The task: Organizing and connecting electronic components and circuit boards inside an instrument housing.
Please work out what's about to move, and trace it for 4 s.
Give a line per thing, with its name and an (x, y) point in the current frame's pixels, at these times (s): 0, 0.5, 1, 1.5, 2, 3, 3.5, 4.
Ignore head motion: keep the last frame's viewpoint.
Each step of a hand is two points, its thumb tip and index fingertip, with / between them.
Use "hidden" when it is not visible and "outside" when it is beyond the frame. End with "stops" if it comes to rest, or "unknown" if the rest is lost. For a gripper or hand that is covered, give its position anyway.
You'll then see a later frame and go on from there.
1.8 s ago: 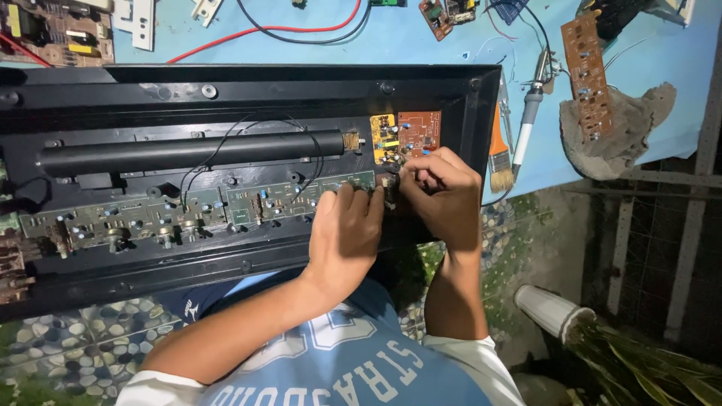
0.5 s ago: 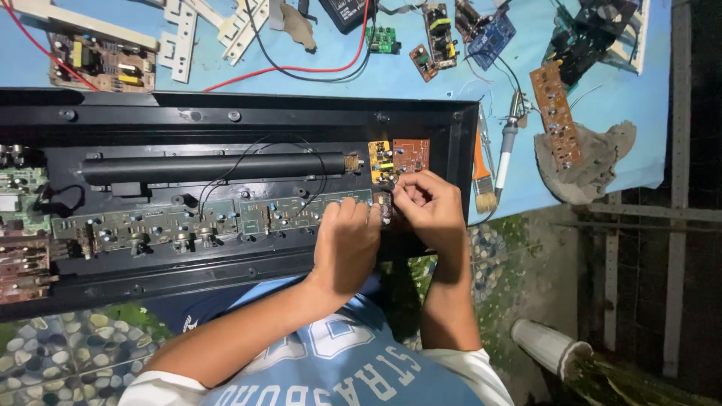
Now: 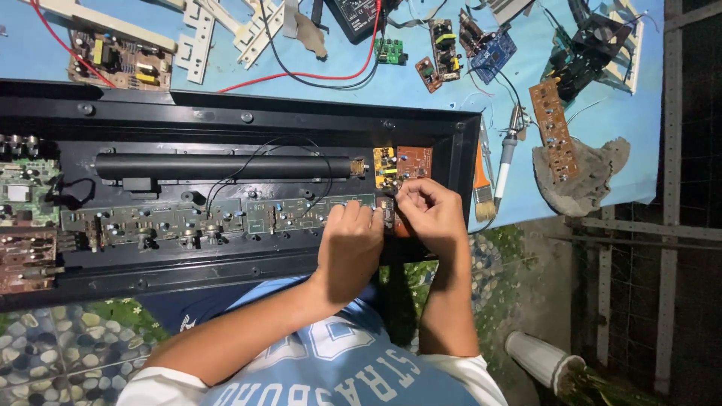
left hand: (375, 218)/(373, 221) (373, 223)/(374, 220) (372, 266)/(384, 234) (325, 263)/(330, 245) (316, 271)/(324, 251) (307, 268)/(313, 247) (299, 267)/(306, 248) (272, 260)/(277, 237)
right hand: (396, 196)/(398, 198) (398, 197)/(398, 196) (419, 202)/(421, 190) (417, 219)/(430, 194) (421, 219)/(428, 196) (392, 234)/(397, 217) (445, 200)/(454, 179) (483, 73)/(490, 62)

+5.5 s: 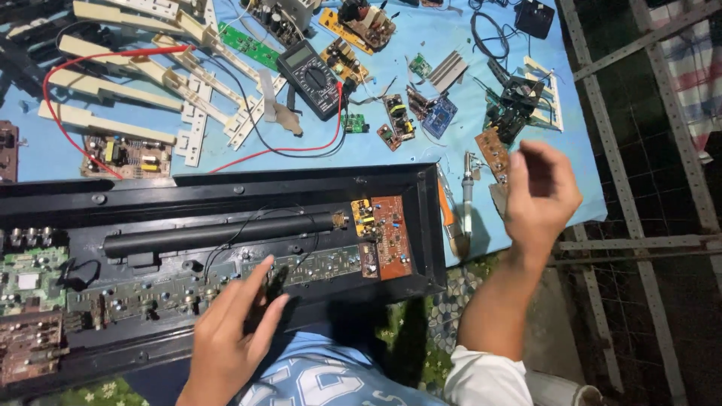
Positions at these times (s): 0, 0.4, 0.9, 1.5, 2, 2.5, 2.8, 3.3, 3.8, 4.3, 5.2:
short thin black wire: hidden (396, 340) (385, 365) (374, 388) (384, 385) (381, 371) (386, 347) (392, 322) (407, 364) (476, 286) (356, 314)
left hand: (284, 300)/(268, 261) (366, 351)/(361, 325) (366, 386)/(343, 395) (361, 399)/outside (350, 398)/outside (335, 387)/(320, 399) (349, 373)/(328, 386) (350, 356)/(332, 367) outside (297, 399)/(309, 395) (370, 394)/(350, 405)
right hand: (515, 157)/(522, 146) (407, 321)/(404, 313) (434, 331)/(433, 325) (384, 382)/(381, 376) (412, 367)/(412, 364) (423, 362)/(422, 356) (421, 323)/(420, 318) (440, 299)/(439, 297) (449, 319)/(449, 316) (504, 304)/(500, 297) (382, 359)/(384, 358)

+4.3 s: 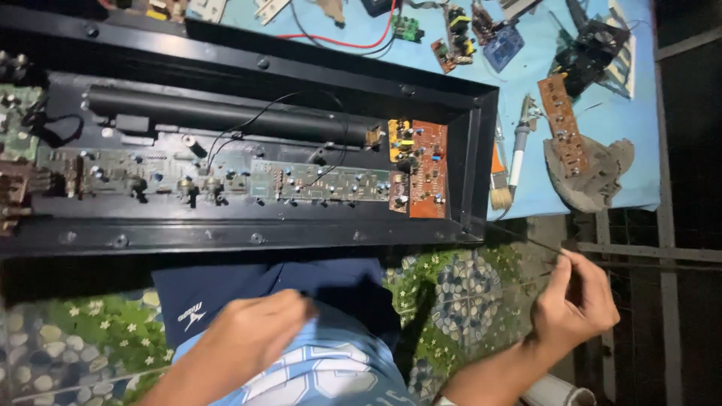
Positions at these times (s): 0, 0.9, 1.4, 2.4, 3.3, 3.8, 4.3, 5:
short thin black wire: (528, 239) (389, 234) (387, 261) (395, 296) (411, 205) hidden hidden hidden
left hand: (304, 322)/(317, 322) (398, 328)/(371, 337) (369, 285)/(376, 269) (376, 332)/(379, 328) (362, 242)/(350, 207) (373, 232)/(345, 188) (373, 232)/(346, 188) (371, 231)/(345, 182)
right hand: (563, 261)/(559, 253) (412, 295)/(418, 291) (411, 286)/(403, 282) (407, 349)/(404, 331) (418, 197)/(414, 196) (391, 186)/(389, 184) (387, 185)/(384, 185) (384, 185)/(384, 181)

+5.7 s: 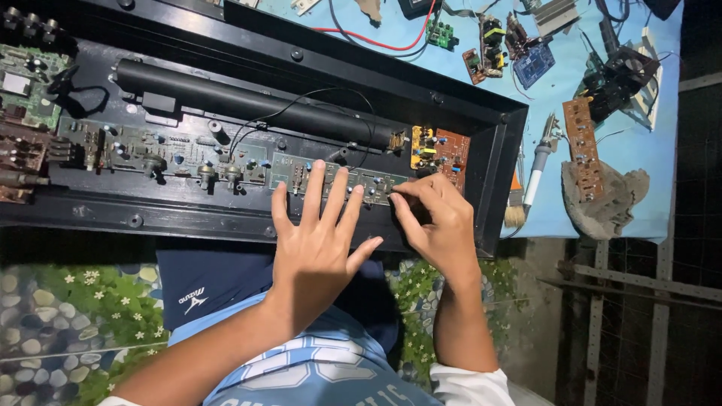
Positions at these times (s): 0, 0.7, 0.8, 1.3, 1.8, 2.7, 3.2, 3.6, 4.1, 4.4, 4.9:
short thin black wire: hidden hidden hidden hidden hidden (423, 207) (421, 216) (420, 226) stops
left hand: (381, 237)/(359, 186) (381, 238)/(359, 185) (381, 238)/(359, 185) (382, 236)/(359, 185) (381, 236)/(359, 184) (380, 237)/(358, 186) (379, 236)/(359, 187) (380, 236)/(363, 187) (385, 234)/(382, 187) stops
right hand: (397, 194)/(397, 188) (396, 192)/(396, 188) (396, 191)/(395, 189) (396, 187)/(396, 187) (394, 189)/(397, 190) (446, 232)/(460, 207) (456, 258)/(457, 246) (466, 248)/(466, 243) (471, 230)/(471, 217) (468, 227)/(465, 216) (467, 222)/(464, 212)

